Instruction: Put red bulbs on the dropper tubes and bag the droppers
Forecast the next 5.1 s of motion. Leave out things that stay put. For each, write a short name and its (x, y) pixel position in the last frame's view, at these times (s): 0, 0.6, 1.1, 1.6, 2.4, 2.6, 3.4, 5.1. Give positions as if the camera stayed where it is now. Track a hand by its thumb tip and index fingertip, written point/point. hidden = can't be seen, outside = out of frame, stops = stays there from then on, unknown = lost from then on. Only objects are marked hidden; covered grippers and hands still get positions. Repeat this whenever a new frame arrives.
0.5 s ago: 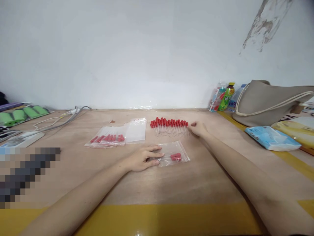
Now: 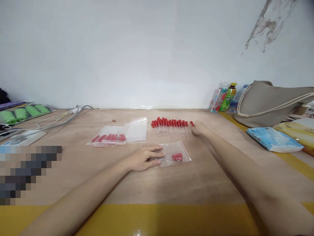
dropper with red bulb: (190, 132) (192, 138) (174, 153) (173, 152) (173, 152) (173, 152) hidden hidden
dropper with red bulb: (186, 127) (186, 127) (186, 127) (186, 127) (190, 123) (193, 133) (183, 144) (170, 151)
dropper with red bulb: (184, 127) (184, 127) (184, 127) (184, 127) (184, 127) (184, 127) (184, 127) (192, 126)

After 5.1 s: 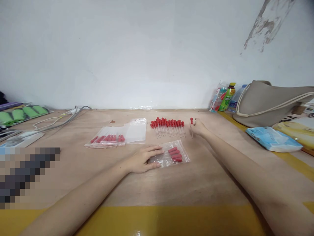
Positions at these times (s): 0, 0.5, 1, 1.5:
dropper with red bulb: (192, 127) (191, 138) (179, 144) (172, 147)
right hand: (189, 127)/(191, 121) (189, 136)/(198, 132) (181, 143)/(184, 142) (175, 144)/(176, 144)

